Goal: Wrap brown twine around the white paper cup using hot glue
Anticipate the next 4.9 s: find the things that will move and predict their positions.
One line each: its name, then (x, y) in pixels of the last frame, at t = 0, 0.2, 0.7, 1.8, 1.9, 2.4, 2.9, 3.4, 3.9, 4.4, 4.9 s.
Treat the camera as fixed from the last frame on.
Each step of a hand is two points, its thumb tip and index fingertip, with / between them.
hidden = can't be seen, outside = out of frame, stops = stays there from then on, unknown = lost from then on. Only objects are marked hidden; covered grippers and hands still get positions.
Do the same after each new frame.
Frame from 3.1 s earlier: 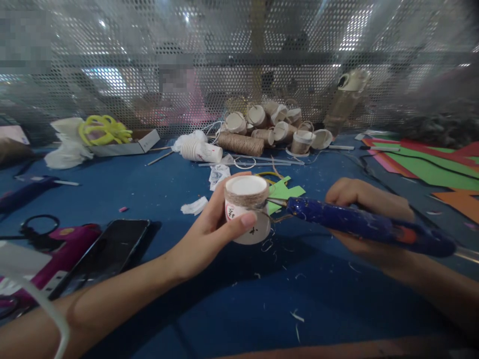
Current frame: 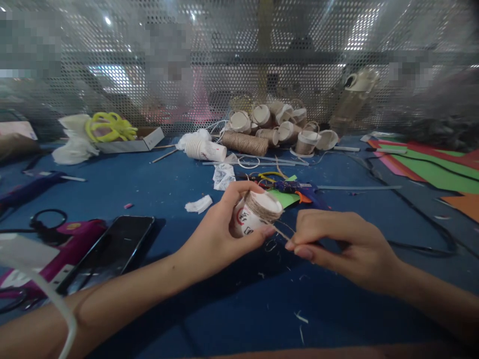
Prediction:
white paper cup: (257, 214) (256, 218) (257, 225) (265, 238) (265, 238) (265, 238) (265, 239) (272, 245) (280, 242) (283, 230) (281, 252)
brown twine strand: (266, 213) (265, 215) (265, 216) (272, 222) (272, 222) (272, 222) (271, 224) (281, 232) (289, 222) (290, 214) (289, 237)
left hand: (273, 230)/(261, 195) (272, 229)/(260, 199) (276, 229)/(259, 202) (282, 241)/(264, 207) (283, 240)/(264, 208) (282, 243)/(267, 210) (282, 246)/(272, 211) (282, 247)/(292, 203) (245, 191)/(270, 184) (279, 338)/(335, 356) (289, 271)/(278, 219)
right hand: (293, 251)/(295, 255) (297, 243)/(298, 249) (296, 234)/(299, 244) (292, 233)/(301, 244) (292, 233)/(301, 244) (290, 233)/(302, 247) (287, 236)/(294, 235) (293, 256)/(271, 217) (306, 244)/(283, 213) (302, 233)/(283, 207) (299, 261)/(283, 223)

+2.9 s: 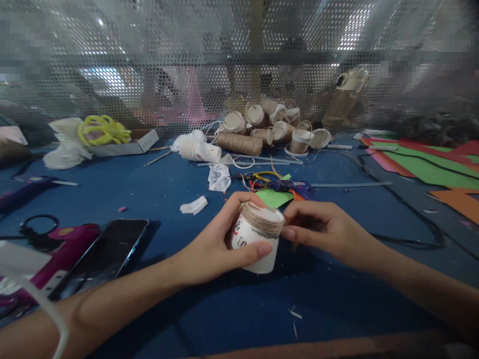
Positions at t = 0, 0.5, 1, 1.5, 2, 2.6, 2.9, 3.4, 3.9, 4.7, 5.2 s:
white paper cup: (257, 237) (264, 244) (272, 240) (276, 229) (273, 250) (263, 268) (255, 269) (258, 274) (267, 252) (260, 265) (253, 267)
blue hot glue gun: (295, 187) (295, 187) (295, 187) (295, 187) (295, 187) (295, 187) (295, 189) (301, 181) (297, 187) (327, 157) (332, 212)
brown twine strand: (263, 222) (272, 230) (281, 221) (281, 212) (281, 235) (265, 250) (256, 250) (258, 254) (268, 242) (254, 244) (248, 246)
left hand: (273, 244)/(264, 210) (272, 245)/(282, 202) (235, 191)/(260, 184) (269, 333)/(320, 347) (281, 268)/(269, 218) (275, 271)/(243, 230) (264, 271)/(233, 233) (268, 273)/(236, 233) (279, 257)/(250, 217) (264, 260)/(230, 223) (262, 260)/(227, 225)
right hand: (279, 234)/(286, 233) (284, 254)/(264, 216) (295, 241)/(275, 212) (292, 230)/(276, 206) (290, 258)/(276, 221) (289, 259)/(268, 230) (302, 200)/(312, 205) (311, 189)/(318, 193) (306, 199)/(313, 200) (319, 187)/(319, 181) (305, 230)/(307, 223)

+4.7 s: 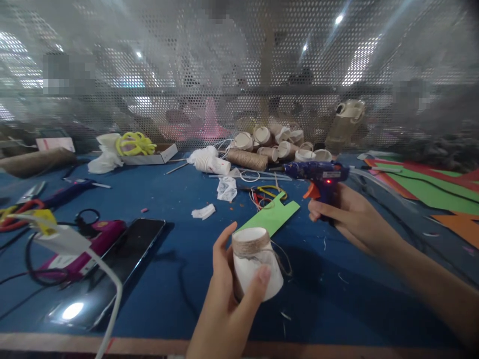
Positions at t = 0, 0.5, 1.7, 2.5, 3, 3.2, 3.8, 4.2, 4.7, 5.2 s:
white paper cup: (255, 263) (249, 264) (248, 266) (245, 260) (243, 257) (244, 258) (243, 261) (241, 261) (241, 265) (242, 267)
blue hot glue gun: (320, 177) (320, 225) (334, 244) (332, 246) (330, 247) (332, 250) (333, 254) (329, 246) (331, 254) (332, 256)
brown twine strand: (252, 245) (247, 246) (245, 243) (243, 241) (241, 239) (242, 240) (241, 243) (239, 243) (240, 245) (240, 247)
left hand: (258, 258)/(234, 227) (257, 256)/(231, 229) (247, 253)/(230, 230) (261, 259)/(227, 227) (260, 258)/(222, 224) (265, 261)/(223, 225) (257, 260)/(223, 229) (254, 261)/(222, 228) (254, 261)/(224, 232) (257, 262)/(226, 234)
right hand: (310, 202)/(313, 197) (295, 237)/(299, 232) (305, 243)/(322, 248) (303, 244)/(322, 249) (306, 245)/(324, 250) (306, 249)/(324, 251) (306, 253)/(323, 254) (304, 243)/(322, 250) (308, 250)/(322, 253) (307, 252)/(321, 254)

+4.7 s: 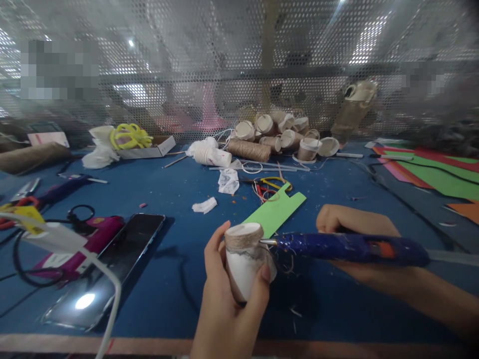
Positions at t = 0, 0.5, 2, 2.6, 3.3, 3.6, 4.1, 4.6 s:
white paper cup: (247, 261) (248, 263) (247, 264) (250, 266) (251, 265) (252, 266) stops
blue hot glue gun: (348, 248) (349, 251) (346, 241) (332, 224) (309, 195) (310, 197) (309, 204) (309, 204)
brown twine strand: (245, 240) (246, 242) (242, 243) (244, 243) (247, 243) (247, 244) (249, 243) (254, 247)
left hand: (262, 257)/(227, 226) (264, 258)/(229, 228) (260, 260)/(230, 228) (262, 261)/(232, 227) (264, 262)/(231, 226) (266, 263)/(230, 227) (266, 265)/(228, 224) (267, 267)/(236, 229)
right hand: (319, 243)/(336, 247) (318, 246)/(335, 248) (313, 241)/(337, 248) (308, 233)/(327, 238) (304, 204)/(310, 215) (308, 205)/(317, 216) (299, 235)/(299, 239) (292, 271)/(292, 272)

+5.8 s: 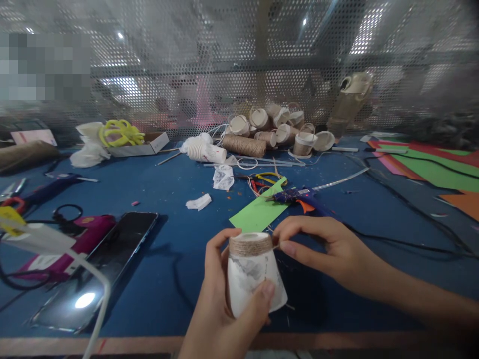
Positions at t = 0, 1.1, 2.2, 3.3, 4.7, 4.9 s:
white paper cup: (254, 273) (257, 276) (262, 274) (265, 271) (260, 259) (261, 258)
blue hot glue gun: (305, 199) (305, 199) (305, 199) (305, 199) (312, 195) (316, 175)
brown twine strand: (252, 248) (255, 250) (261, 257) (265, 255) (260, 251) (261, 250)
left hand: (266, 267)/(237, 235) (271, 273)/(243, 233) (269, 282)/(244, 230) (273, 284)/(248, 226) (268, 263)/(242, 222) (269, 266)/(242, 222)
right hand: (280, 247)/(281, 253) (277, 252)/(281, 259) (277, 260)/(292, 267) (277, 261)/(291, 260) (314, 192)/(325, 203) (319, 176)/(326, 189)

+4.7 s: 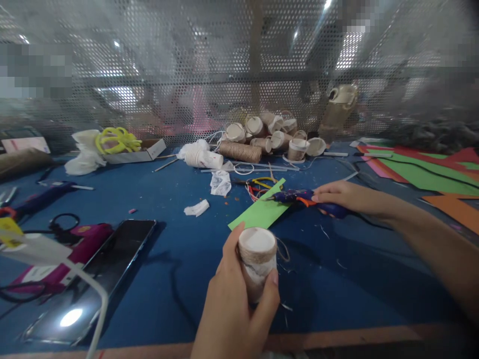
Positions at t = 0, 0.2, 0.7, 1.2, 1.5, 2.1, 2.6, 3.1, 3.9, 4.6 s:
white paper cup: (258, 262) (259, 261) (248, 275) (244, 279) (240, 270) (243, 268) (241, 262) (239, 258) (237, 258) (235, 259)
blue hot glue gun: (307, 198) (309, 179) (324, 171) (329, 205) (332, 226) (331, 235) (335, 244) (334, 246) (328, 238) (331, 242)
brown twine strand: (258, 254) (259, 253) (244, 257) (240, 258) (236, 246) (236, 242) (235, 244) (235, 245) (232, 245) (231, 249)
left hand: (266, 265)/(240, 226) (267, 268)/(240, 226) (252, 271)/(233, 238) (247, 269)/(233, 238) (233, 255)/(233, 232) (232, 250)/(232, 235) (246, 249)/(223, 236) stops
right hand: (308, 196)/(319, 206) (312, 181)/(319, 193) (310, 191)/(314, 195) (297, 220)/(304, 218) (303, 232)/(313, 235) (302, 242)/(322, 240) (304, 243)/(325, 242) stops

